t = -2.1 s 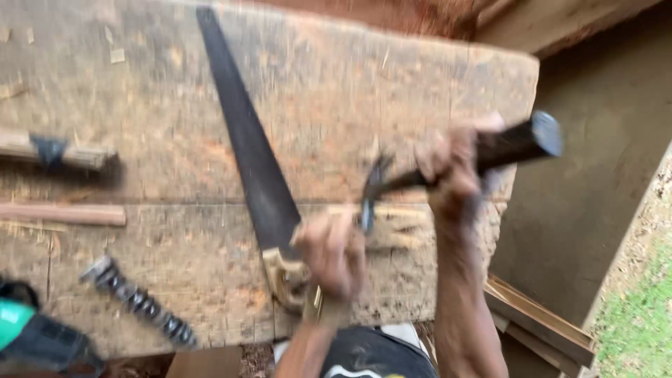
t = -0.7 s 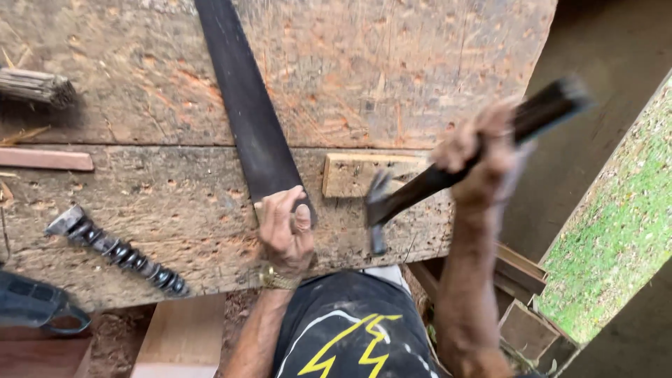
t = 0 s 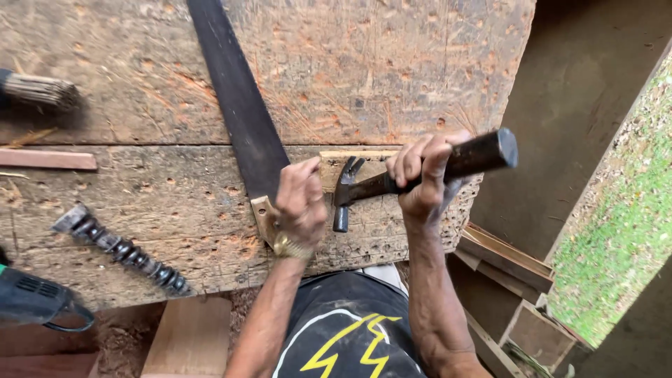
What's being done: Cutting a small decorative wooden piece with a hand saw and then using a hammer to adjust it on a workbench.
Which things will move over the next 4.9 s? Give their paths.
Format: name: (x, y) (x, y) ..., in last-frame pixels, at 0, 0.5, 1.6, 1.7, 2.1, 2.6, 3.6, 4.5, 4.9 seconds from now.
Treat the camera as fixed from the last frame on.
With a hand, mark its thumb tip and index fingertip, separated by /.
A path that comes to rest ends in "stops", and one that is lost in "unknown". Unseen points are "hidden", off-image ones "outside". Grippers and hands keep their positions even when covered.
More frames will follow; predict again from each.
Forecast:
claw hammer with dark handle: (410, 176) (388, 110) (436, 320) (430, 317) (388, 253) (382, 241) (388, 229) (371, 207) (427, 291)
left hand: (312, 177)/(316, 159) (321, 146)/(321, 127) (377, 234)/(361, 241) (392, 255)/(377, 244) (329, 195)/(327, 139) (335, 190)/(331, 150) (323, 188)/(325, 148) (319, 192)/(322, 153) (319, 193)/(322, 154)
right hand: (453, 148)/(441, 147) (420, 6)/(411, 36) (499, 376)/(454, 342) (441, 356)/(417, 319) (387, 269)/(405, 252) (379, 246)/(403, 235) (398, 249)/(386, 250) (380, 234)/(378, 231) (402, 276)/(391, 259)

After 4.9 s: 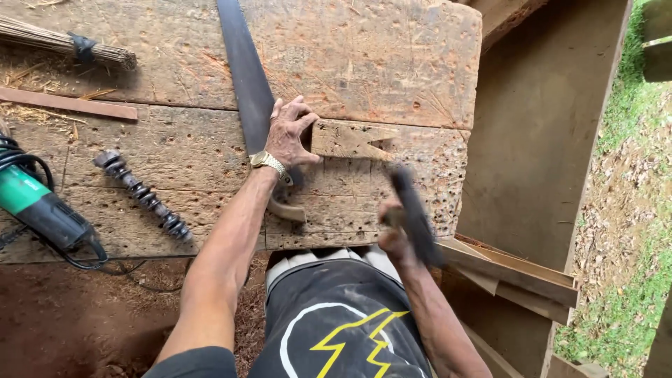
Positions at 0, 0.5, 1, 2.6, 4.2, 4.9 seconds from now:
claw hammer with dark handle: (412, 215) (364, 167) (452, 240) (230, 175) (217, 179) (217, 179)
hand saw with wooden handle: (252, 89) (252, 89) (252, 89) hidden hidden (445, 216)
dark turned wooden spindle: (143, 194) (143, 194) (143, 194) (143, 194) (361, 183) (380, 170)
left hand: (317, 157)/(318, 117) (317, 156)/(317, 117) (398, 157)/(386, 112) (246, 218)/(244, 225) (371, 179)/(376, 170) (386, 168)/(398, 155)
right hand: (384, 194)/(378, 194) (376, 186)/(380, 193) (450, 253)/(441, 262) unknown

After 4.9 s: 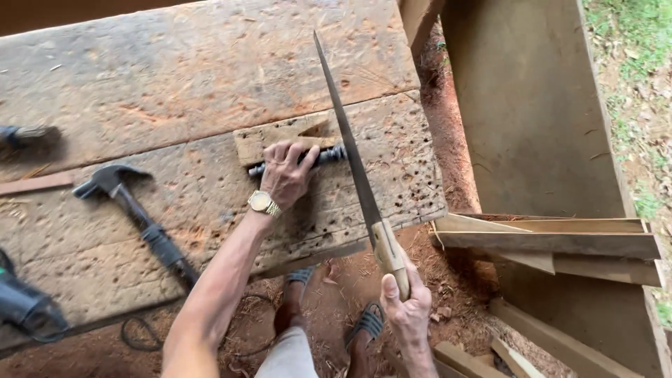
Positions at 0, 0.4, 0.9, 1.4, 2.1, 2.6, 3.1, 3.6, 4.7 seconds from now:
hand saw with wooden handle: (362, 184) (356, 172) (353, 169) (350, 178) (352, 168) (362, 188) (366, 221) (364, 206) (359, 172)
dark turned wooden spindle: (299, 162) (297, 153) (294, 155) (297, 155) (293, 149) (298, 153) (299, 159) (298, 151) (294, 145)
left hand: (319, 160)/(321, 141) (329, 144)/(305, 116) (303, 124)/(298, 110) (311, 124)/(304, 107) (307, 129)/(301, 104) (316, 126)/(306, 110) (312, 133)/(306, 114) (313, 125)/(302, 99) (304, 129)/(294, 103)
right hand: (389, 275)/(401, 248) (392, 259)/(390, 236) (385, 262)/(391, 231) (377, 261)/(381, 233) (381, 256)/(384, 232) (393, 267)/(397, 240) (398, 309)/(401, 280) (397, 312)/(406, 282) (402, 256)/(401, 233)

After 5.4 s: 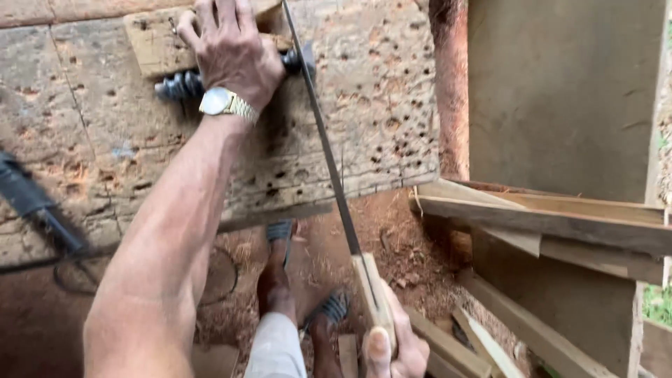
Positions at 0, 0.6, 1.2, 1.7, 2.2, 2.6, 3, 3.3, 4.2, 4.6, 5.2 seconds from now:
hand saw with wooden handle: (338, 194) (315, 120) (318, 116) (324, 129) (331, 164) (326, 133) (327, 142) (345, 198) (347, 199) (340, 183) (352, 220)
dark turned wooden spindle: (235, 75) (232, 81) (229, 73) (233, 79) (233, 81) (235, 83) (234, 81) (236, 79) (237, 81) (236, 89) (235, 80)
left hand: (256, 58)/(233, 11) (254, 52)/(231, 1) (252, 50)/(232, 5) (252, 52)/(238, 18) (244, 48)/(246, 42) (252, 54)/(249, 64) (244, 55)/(245, 57) (245, 56)/(245, 56) (239, 60)/(234, 14) (253, 53)/(247, 42) (253, 53)/(244, 63)
right hand: (377, 313)/(383, 271) (358, 245)/(366, 212) (358, 232)/(363, 203) (365, 255)/(369, 218) (375, 285)/(376, 247) (361, 241)/(368, 210) (368, 248)/(376, 220) (391, 313)/(392, 273) (399, 312)/(397, 276) (375, 255)/(383, 221) (397, 323)/(396, 293)

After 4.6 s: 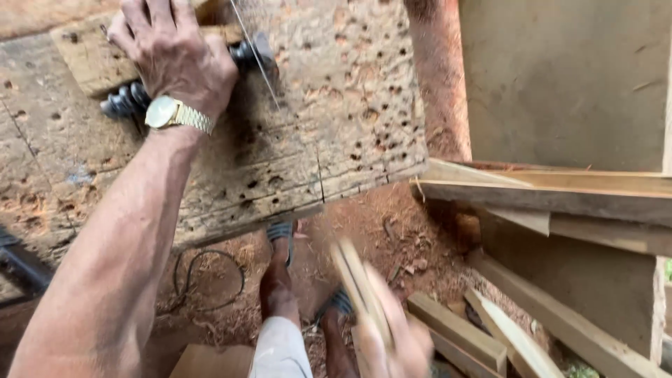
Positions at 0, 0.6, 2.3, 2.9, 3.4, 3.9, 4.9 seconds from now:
hand saw with wooden handle: (311, 176) (332, 214) (299, 121) (336, 216) (319, 94) (295, 139) (311, 192)
dark turned wooden spindle: (189, 80) (188, 70) (181, 61) (189, 92) (183, 60) (191, 74) (188, 69)
left hand: (200, 35)/(191, 23) (202, 35)/(194, 49) (191, 30)/(189, 35) (201, 65)/(199, 58) (191, 14)/outside (195, 37)/outside (219, 37)/(209, 38)
right hand: (355, 253)/(363, 214) (386, 323)/(384, 289) (350, 243)/(359, 204) (475, 375)/(472, 339) (351, 257)/(386, 195) (349, 273)/(355, 227) (359, 330)/(375, 283)

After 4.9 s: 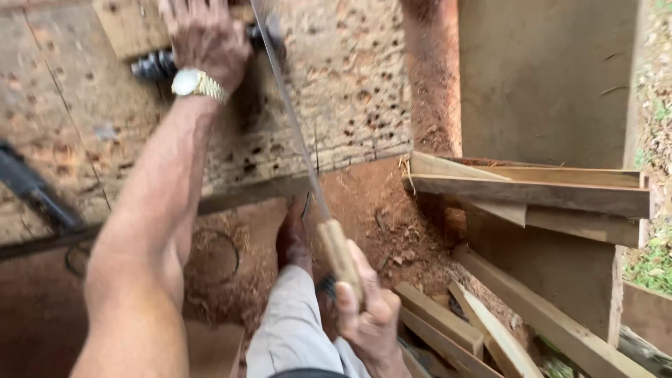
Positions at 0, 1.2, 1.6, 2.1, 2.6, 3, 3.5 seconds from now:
hand saw with wooden handle: (307, 163) (295, 71) (296, 109) (291, 68) (362, 113) (339, 82) (274, 50)
dark turned wooden spindle: (207, 53) (212, 42) (215, 52) (213, 47) (206, 39) (232, 39) (228, 42)
left hand: (237, 27)/(227, 28) (246, 39)/(242, 16) (237, 41)/(240, 38) (240, 51)/(239, 53) (234, 70)/(216, 25) (236, 54)/(230, 33) (233, 3)/outside
right hand: (339, 281)/(355, 245) (336, 189)/(344, 154) (336, 228)/(341, 195) (325, 170)/(338, 143) (388, 261)/(416, 212) (374, 232)/(386, 187) (312, 173)/(327, 137)

